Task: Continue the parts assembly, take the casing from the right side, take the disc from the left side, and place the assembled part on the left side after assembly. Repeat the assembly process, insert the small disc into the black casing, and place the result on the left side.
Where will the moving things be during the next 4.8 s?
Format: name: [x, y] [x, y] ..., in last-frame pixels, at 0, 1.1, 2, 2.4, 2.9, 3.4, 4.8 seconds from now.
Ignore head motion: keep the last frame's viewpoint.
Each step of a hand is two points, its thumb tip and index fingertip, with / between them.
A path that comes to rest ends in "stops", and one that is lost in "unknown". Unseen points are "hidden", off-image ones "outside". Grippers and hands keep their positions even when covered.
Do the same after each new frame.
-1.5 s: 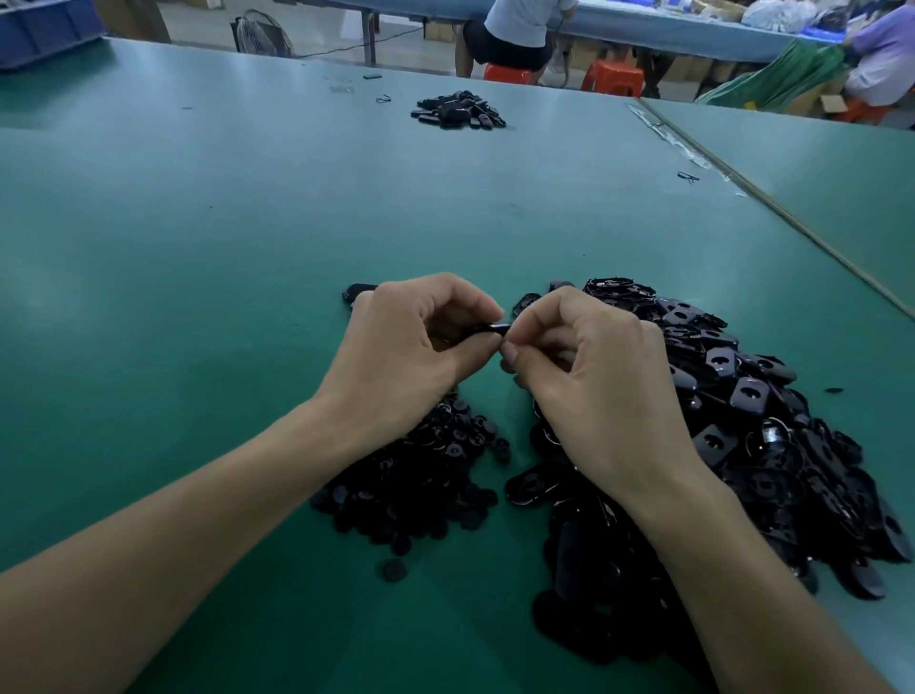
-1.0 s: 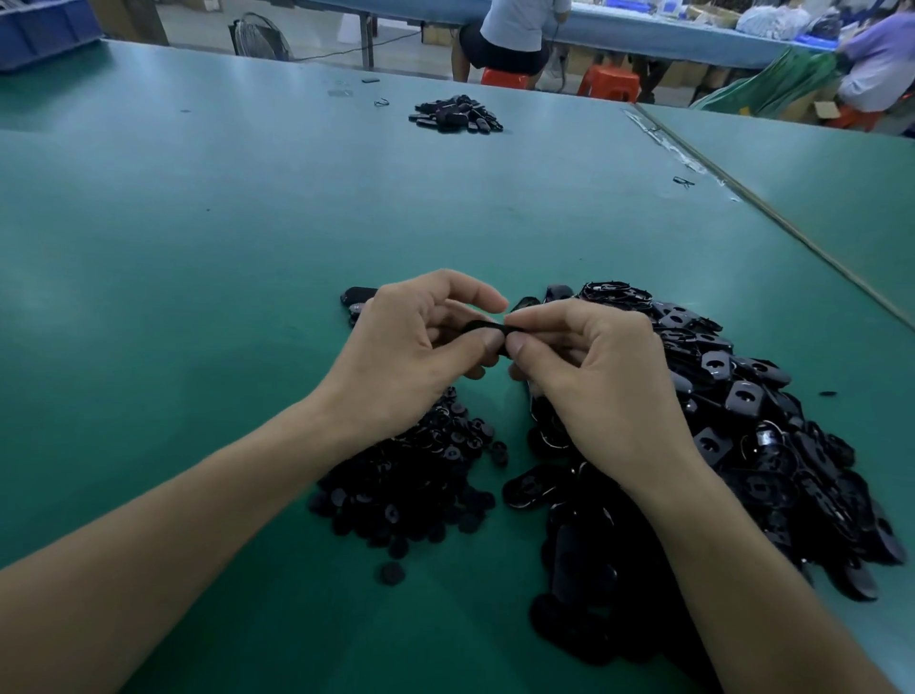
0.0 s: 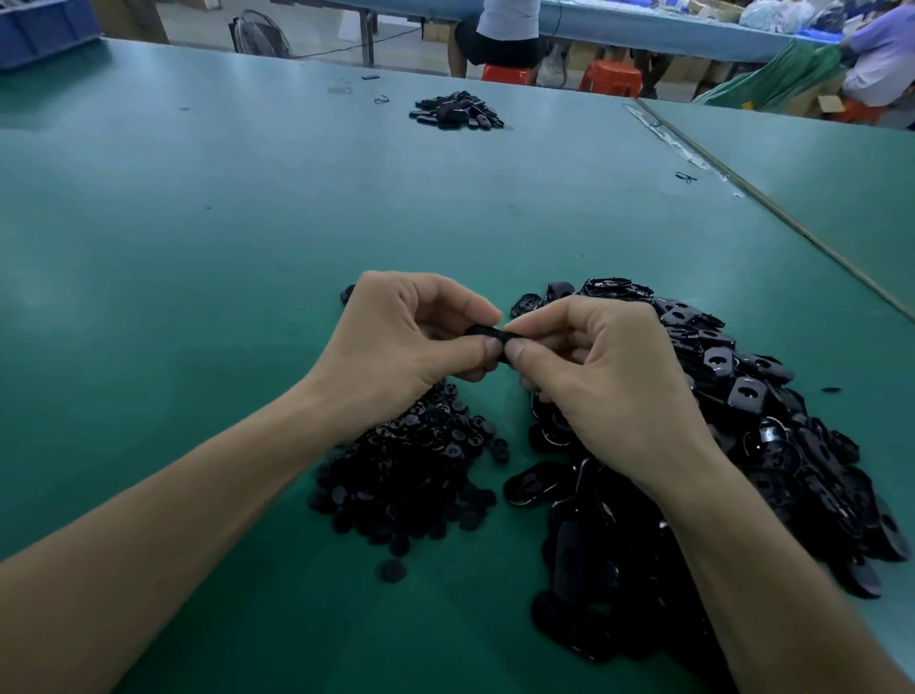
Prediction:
black oval plastic casing: [493, 338] [371, 309] hidden hidden hidden hidden hidden
black oval plastic casing: hidden hidden [490, 325] [469, 319] [438, 292] [440, 278] [490, 324]
left hand: [495, 348]/[493, 325] [380, 283]/[368, 283] [480, 314]/[477, 304] [479, 313]/[471, 274] [450, 285]/[437, 230] [454, 296]/[449, 237] [496, 338]/[508, 304]
right hand: [509, 342]/[504, 339] [524, 339]/[500, 329] [499, 317]/[497, 311] [494, 331]/[489, 321] [469, 421]/[475, 416] [474, 388]/[490, 394] [496, 331]/[499, 323]

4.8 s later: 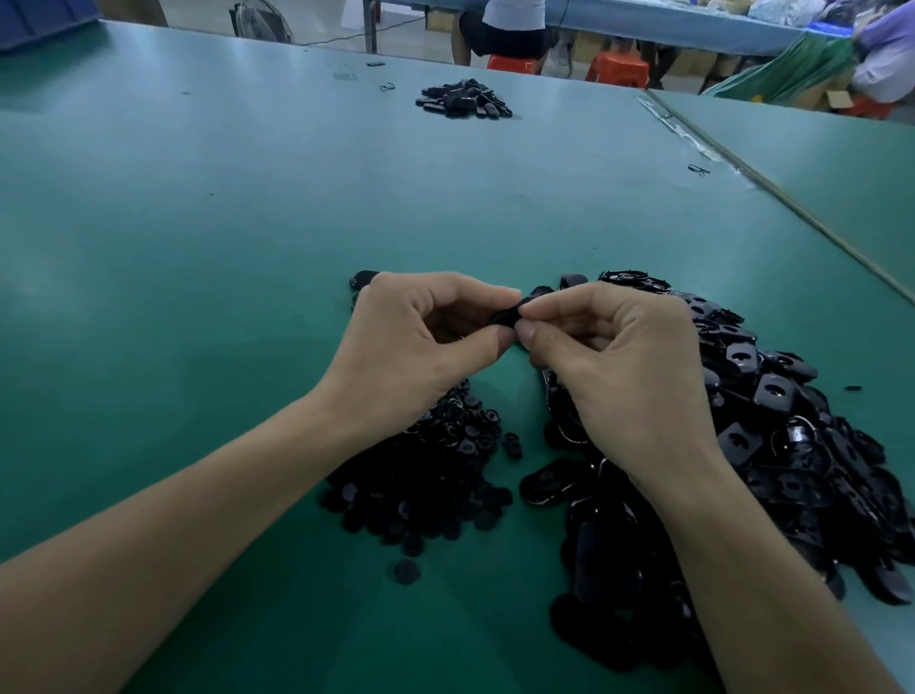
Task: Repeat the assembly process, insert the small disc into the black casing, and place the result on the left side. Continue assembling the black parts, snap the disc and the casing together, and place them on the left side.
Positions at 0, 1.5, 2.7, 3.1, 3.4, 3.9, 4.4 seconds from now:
black oval plastic casing: hidden hidden [502, 309] [501, 326] [499, 315] [461, 279] [446, 278]
left hand: [513, 331]/[528, 295] [509, 341]/[505, 322] [430, 265]/[434, 264] [488, 312]/[490, 301] [488, 316]/[486, 296] [470, 281]/[474, 254] [449, 276]/[448, 238]
right hand: [513, 324]/[518, 315] [514, 336]/[515, 331] [514, 297]/[477, 282] [508, 319]/[506, 290] [512, 314]/[510, 305] [506, 333]/[498, 312] [482, 404]/[479, 402]

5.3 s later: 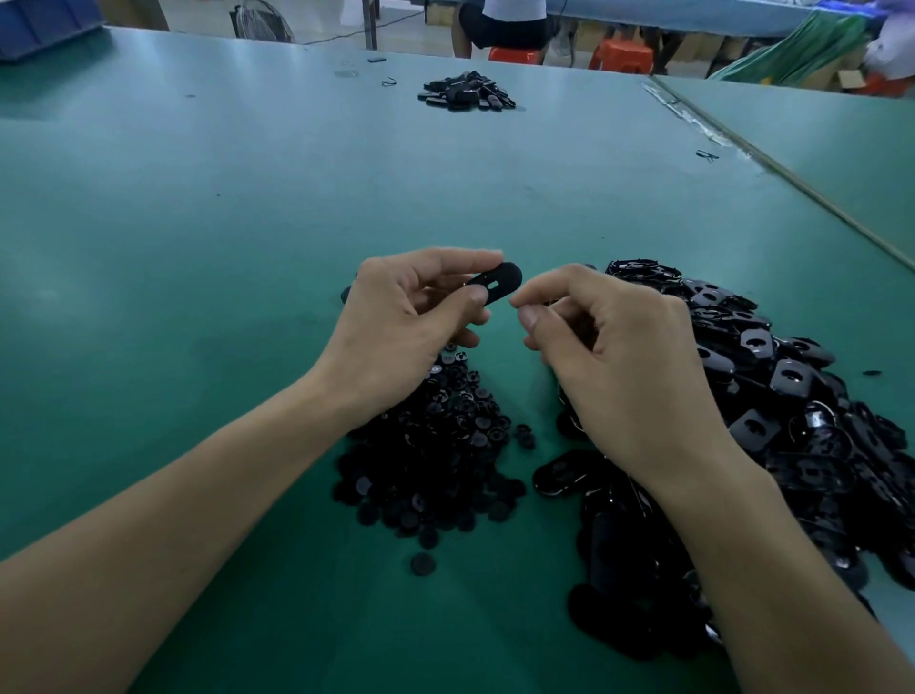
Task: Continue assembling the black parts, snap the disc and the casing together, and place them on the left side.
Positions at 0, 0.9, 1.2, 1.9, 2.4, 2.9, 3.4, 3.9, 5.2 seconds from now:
black oval plastic casing: [492, 283] [515, 311] [521, 308] [489, 314] [511, 311] [513, 322] [509, 328] [507, 333] [366, 290]
left hand: [480, 291]/[504, 255] [505, 319]/[520, 291] [510, 324]/[525, 291] [502, 324]/[505, 312] [501, 320]/[505, 298] [518, 339]/[514, 315] [503, 343]/[505, 325] [510, 342]/[501, 324] [386, 260]/[385, 270]
right hand: [525, 304]/[511, 312] [530, 307]/[519, 299] [532, 315]/[548, 305] [515, 331]/[514, 326] [517, 317]/[518, 311] [523, 329]/[525, 334] [519, 332]/[518, 335] [517, 335]/[513, 336] [549, 305]/[524, 293]

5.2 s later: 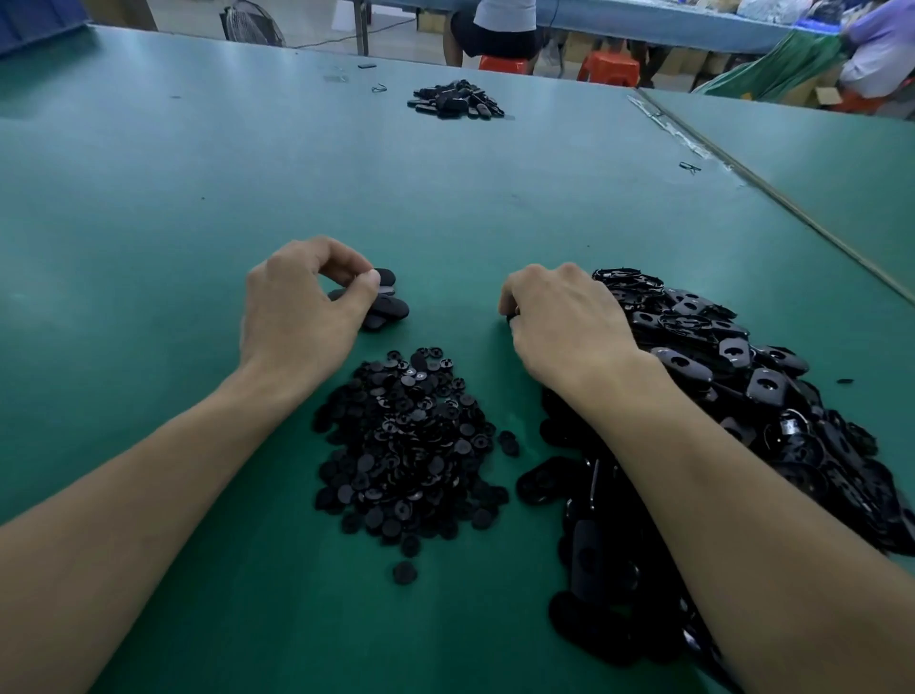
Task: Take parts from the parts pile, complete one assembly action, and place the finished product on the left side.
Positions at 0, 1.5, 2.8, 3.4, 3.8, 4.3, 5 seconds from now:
black oval plastic casing: hidden [466, 287] [477, 298] [503, 307] [502, 316] [490, 324] [495, 320]
small black disc: [508, 444] [508, 444] hidden [510, 316] hidden hidden hidden
left hand: [373, 266]/[372, 277] [466, 295]/[478, 249] [467, 308]/[472, 286] [491, 333]/[502, 299] [498, 338]/[510, 306] [502, 341]/[513, 315] [499, 333]/[503, 315]
right hand: [535, 313]/[510, 301] [497, 343]/[486, 342] [505, 359]/[478, 358] [509, 319]/[513, 314] [515, 319]/[518, 315] [508, 332]/[500, 324] [509, 331]/[504, 323]

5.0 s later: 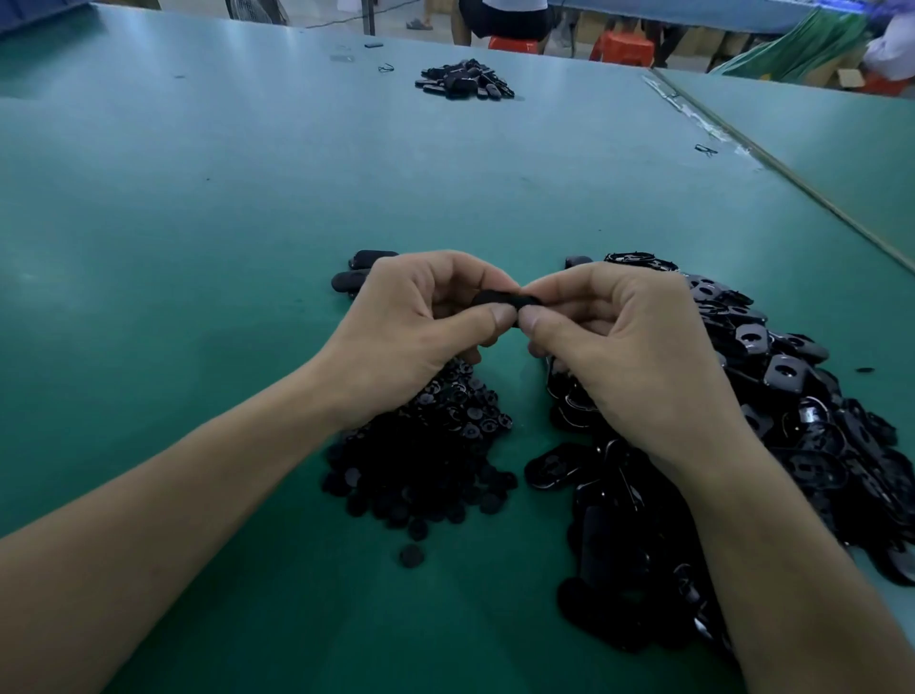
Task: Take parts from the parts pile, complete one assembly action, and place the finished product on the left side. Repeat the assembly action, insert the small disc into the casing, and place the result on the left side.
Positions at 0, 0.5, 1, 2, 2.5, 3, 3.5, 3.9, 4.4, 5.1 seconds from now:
black oval plastic casing: [506, 302] [512, 317] [513, 323] [387, 271] [390, 277] hidden hidden hidden hidden hidden
black oval plastic casing: hidden hidden hidden hidden hidden [500, 271] [504, 281] [471, 277] [474, 262] [494, 279]
small black disc: hidden hidden hidden hidden hidden hidden hidden hidden [488, 391] [519, 298]
left hand: [510, 315]/[514, 297] [509, 329]/[519, 309] [517, 332]/[516, 319] [386, 257]/[374, 260] [383, 233]/[377, 253] [491, 279]/[488, 270] [494, 282]/[504, 255] [461, 265]/[467, 264] [466, 265]/[464, 254] [488, 281]/[491, 262]
right hand: [520, 314]/[516, 305] [524, 321]/[524, 323] [523, 325]/[526, 329] [558, 314]/[577, 304] [558, 289]/[567, 293] [522, 252]/[506, 263] [521, 276]/[524, 277] [489, 360]/[486, 359] [476, 376]/[484, 381] [517, 303]/[516, 295]

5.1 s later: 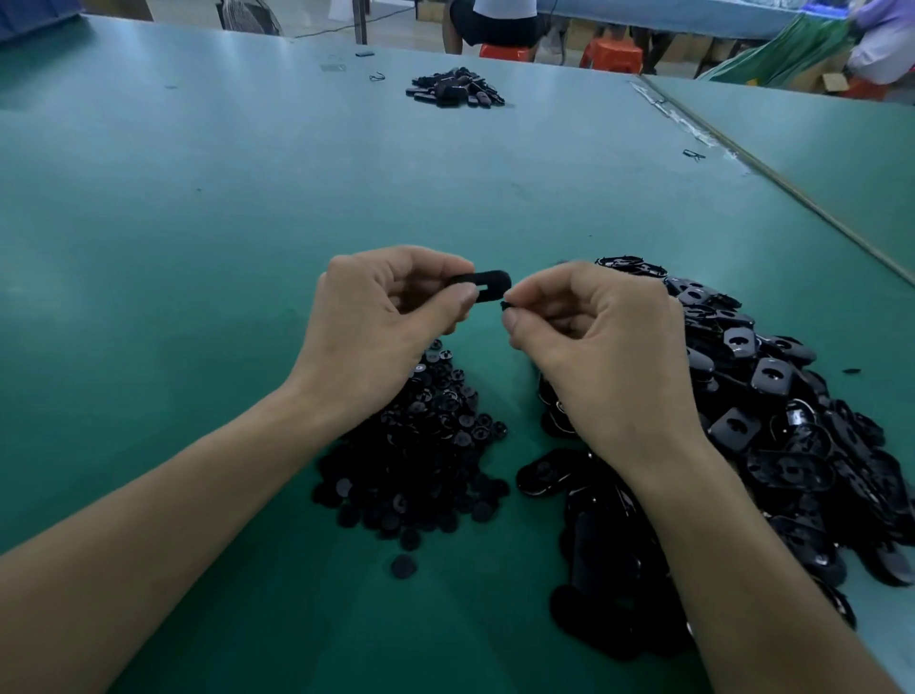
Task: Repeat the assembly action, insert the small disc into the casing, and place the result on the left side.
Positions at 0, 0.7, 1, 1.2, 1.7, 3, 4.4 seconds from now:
black oval plastic casing: [480, 286] [491, 300] [493, 302] [489, 305] [491, 307] [498, 315] [374, 278]
left hand: [474, 288]/[477, 269] [492, 315]/[501, 284] [499, 321]/[508, 288] [494, 317]/[508, 292] [498, 320]/[511, 297] [493, 325]/[499, 307] [377, 264]/[360, 266]
right hand: [504, 309]/[502, 302] [510, 305]/[505, 296] [511, 302]/[501, 295] [510, 302]/[499, 297] [507, 298]/[496, 293] [507, 321]/[510, 325] [576, 282]/[574, 260]

